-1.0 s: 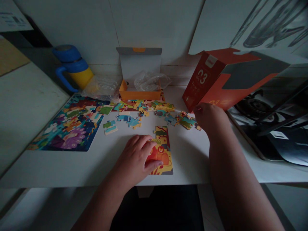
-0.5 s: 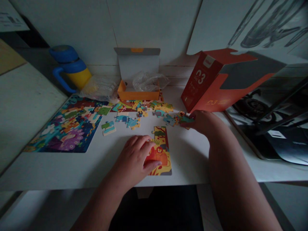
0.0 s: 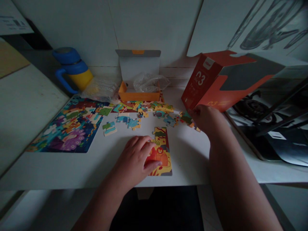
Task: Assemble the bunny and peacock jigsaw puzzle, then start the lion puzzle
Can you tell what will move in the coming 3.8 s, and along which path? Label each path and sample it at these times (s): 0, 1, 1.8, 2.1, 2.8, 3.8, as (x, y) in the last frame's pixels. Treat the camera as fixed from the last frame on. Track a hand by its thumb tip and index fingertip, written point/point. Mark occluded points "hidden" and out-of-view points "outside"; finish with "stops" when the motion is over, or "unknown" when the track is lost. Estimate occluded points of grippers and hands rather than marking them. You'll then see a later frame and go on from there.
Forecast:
green and teal puzzle piece: (187, 119) (187, 105) (183, 115) (182, 114) (170, 112) (180, 124)
right hand: (190, 112)/(192, 116) (192, 103)/(191, 103) (189, 116)/(187, 116) (189, 115)/(187, 114) (176, 116)/(174, 109) (182, 113)/(178, 114)

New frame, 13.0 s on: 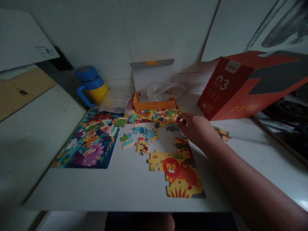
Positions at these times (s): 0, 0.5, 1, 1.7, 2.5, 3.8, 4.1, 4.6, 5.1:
yellow puzzle piece with dark blue figure: (159, 123) (159, 123) (159, 123) (158, 128) (160, 136) (145, 169) (144, 166) (144, 165) (146, 161)
right hand: (179, 121)/(177, 121) (162, 129)/(157, 123) (161, 128)/(160, 125) (163, 130)/(162, 130) (164, 141)/(164, 135) (148, 163)/(147, 158) (152, 150)/(147, 149) (159, 139)/(156, 136) (155, 147)/(150, 147)

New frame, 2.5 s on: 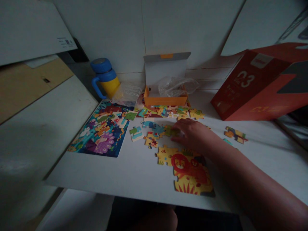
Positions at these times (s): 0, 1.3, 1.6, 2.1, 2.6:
yellow puzzle piece with dark blue figure: (169, 131) (154, 162) (154, 160) (153, 158) (156, 154)
right hand: (173, 137)/(173, 131) (157, 156)/(156, 151) (161, 144)/(156, 142) (168, 134)/(165, 132) (164, 142)/(159, 141)

